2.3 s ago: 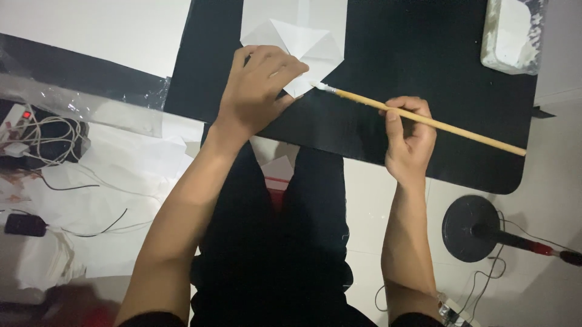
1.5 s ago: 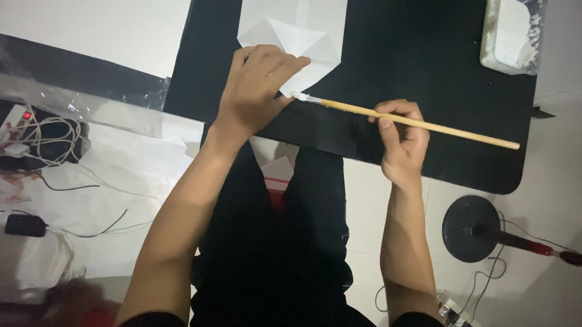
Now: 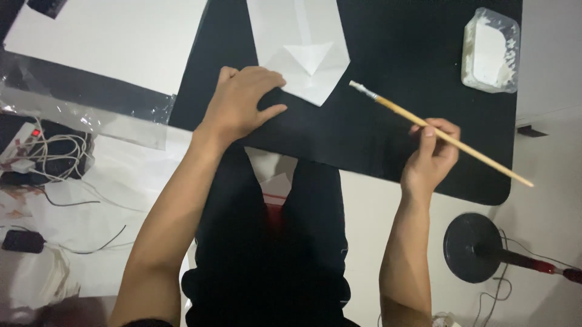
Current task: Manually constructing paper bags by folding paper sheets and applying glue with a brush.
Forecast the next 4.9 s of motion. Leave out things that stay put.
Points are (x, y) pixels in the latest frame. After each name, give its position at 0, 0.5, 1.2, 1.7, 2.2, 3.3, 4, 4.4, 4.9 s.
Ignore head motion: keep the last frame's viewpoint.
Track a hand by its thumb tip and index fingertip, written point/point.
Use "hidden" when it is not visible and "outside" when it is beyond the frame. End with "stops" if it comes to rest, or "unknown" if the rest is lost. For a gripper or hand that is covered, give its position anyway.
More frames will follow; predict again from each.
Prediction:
wooden glue brush: (442, 134) (448, 84) (412, 48) (421, 70) (424, 72) (432, 85) (435, 92) (409, 98) (414, 99)
white paper bag with gold band: (298, 36) (303, 44) (304, 47) (304, 51) stops
right hand: (430, 125)/(429, 122) (419, 84)/(418, 76) (358, 64)/(357, 59) (364, 84)/(362, 80) (366, 81)/(366, 74) (370, 86)/(369, 81) (377, 91)/(374, 87) (355, 94)/(352, 93) (359, 92)/(356, 91)

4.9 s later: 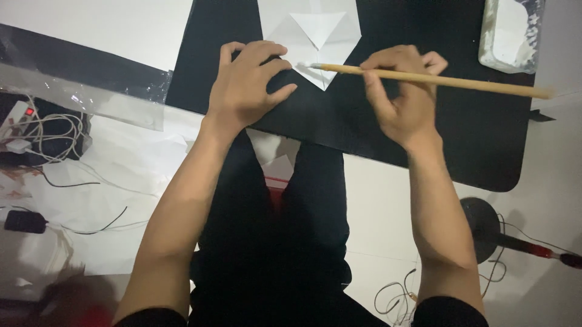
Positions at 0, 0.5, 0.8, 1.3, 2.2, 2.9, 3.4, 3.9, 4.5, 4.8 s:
wooden glue brush: (426, 79) (436, 91) (434, 91) (457, 106) (458, 112) (424, 103) (498, 123) (564, 74) (534, 75) (531, 85)
white paper bag with gold band: (309, 28) (310, 28) (311, 29) (311, 29) (310, 30) (310, 31) (313, 32) (307, 11) outside outside
left hand: (291, 83)/(287, 67) (292, 82)/(287, 68) (293, 82)/(288, 68) (292, 83)/(287, 70) (291, 82)/(285, 71) (293, 81)/(287, 71) (294, 79)/(287, 69) (301, 103)/(288, 45) (297, 99)/(286, 49) (294, 89)/(281, 50)
right hand: (367, 71)/(363, 70) (374, 89)/(371, 91) (372, 79)/(369, 77) (387, 96)/(384, 95) (385, 102)/(384, 100) (363, 91)/(360, 91) (445, 92)/(450, 87) (530, 67)/(538, 60) (479, 92)/(513, 73) (456, 108)/(487, 98)

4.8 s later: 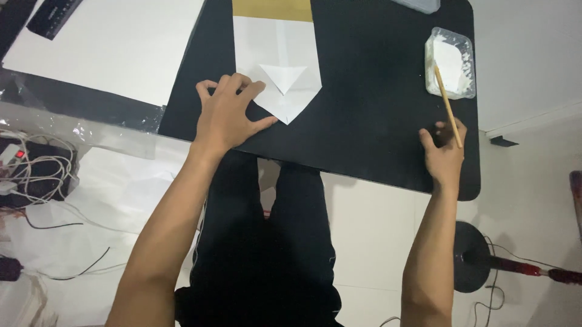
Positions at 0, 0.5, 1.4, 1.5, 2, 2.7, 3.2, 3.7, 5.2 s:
wooden glue brush: (447, 100) (447, 100) (447, 100) (447, 100) (472, 106) (502, 94) (407, 96) (377, 101) (374, 98)
white paper bag with gold band: (276, 48) (280, 54) (283, 63) (284, 62) (286, 62) (284, 62) (284, 68) (286, 74) (287, 74)
left hand: (275, 121)/(262, 89) (273, 114)/(264, 87) (290, 146)/(295, 90) (289, 122)/(288, 88) (282, 104)/(285, 81) (286, 96)/(280, 91) (286, 91)/(283, 92) (284, 89)/(285, 88) (280, 90)/(285, 91)
right hand: (422, 130)/(446, 120) (355, 145)/(356, 146) (362, 133)/(363, 124) (394, 135)/(402, 125) (467, 109)/(493, 102) (518, 103)/(506, 86) (427, 98)/(423, 95) (392, 94)/(385, 93) (390, 93)/(382, 92)

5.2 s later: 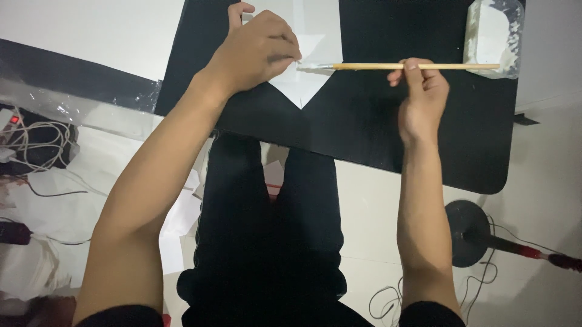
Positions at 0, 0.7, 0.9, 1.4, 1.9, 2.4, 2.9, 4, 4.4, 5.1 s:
wooden glue brush: (398, 66) (529, 87) (515, 87) (507, 88) (498, 88) stops
white paper bag with gold band: (298, 38) (293, 19) (291, 12) (291, 9) (292, 8) (289, 6) (289, 10) (292, 22) (292, 18) (295, 17)
left hand: (290, 57)/(295, 58) (284, 63)/(297, 58) (282, 67)/(297, 61) (278, 62)/(292, 63) (269, 62)/(292, 65) (267, 59)/(291, 64) (273, 56)/(293, 63) (283, 56)/(306, 51) (285, 59)/(307, 54) (284, 53)/(302, 50)
right hand: (413, 63)/(404, 61) (531, 91)/(527, 83) (510, 92)/(514, 82) (491, 96)/(498, 91) (472, 113)/(472, 110) (450, 118)/(451, 122) (428, 114)/(429, 118) (344, 110)/(345, 108) stops

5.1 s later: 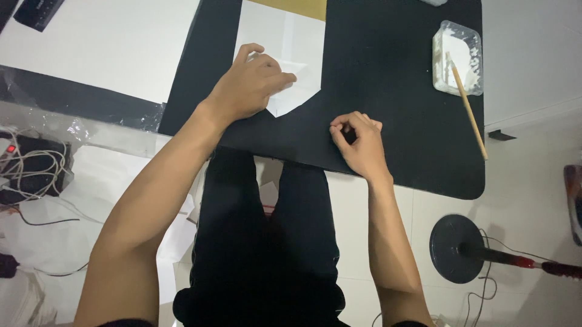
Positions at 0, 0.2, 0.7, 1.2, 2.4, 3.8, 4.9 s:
left hand: (273, 81)/(290, 77) (275, 82)/(290, 77) (258, 73)/(283, 62) (150, 141)/(144, 125) (225, 166)/(210, 138) (242, 92)/(252, 84) (262, 93)/(263, 60)
right hand: (332, 130)/(332, 129) (332, 131)/(332, 128) (332, 130)/(333, 128) (332, 130)/(331, 129) (331, 129)/(331, 129) (294, 140)/(293, 131) (270, 139)/(280, 94)

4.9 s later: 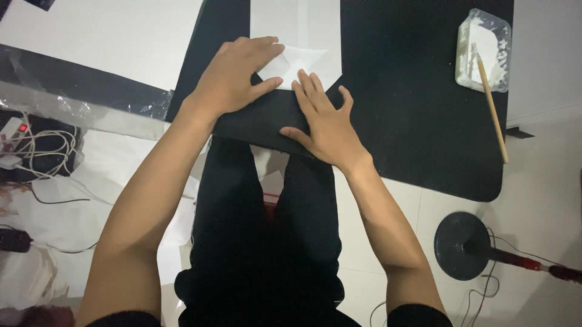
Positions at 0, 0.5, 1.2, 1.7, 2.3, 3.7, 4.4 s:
left hand: (277, 81)/(280, 47) (279, 87)/(280, 41) (288, 112)/(302, 82) (304, 137)/(293, 83) (308, 152)/(295, 86) (316, 124)/(303, 74) (320, 119)/(305, 71)
right hand: (283, 129)/(296, 83) (279, 125)/(294, 78) (278, 125)/(292, 78) (280, 128)/(293, 76) (281, 129)/(302, 88) stops

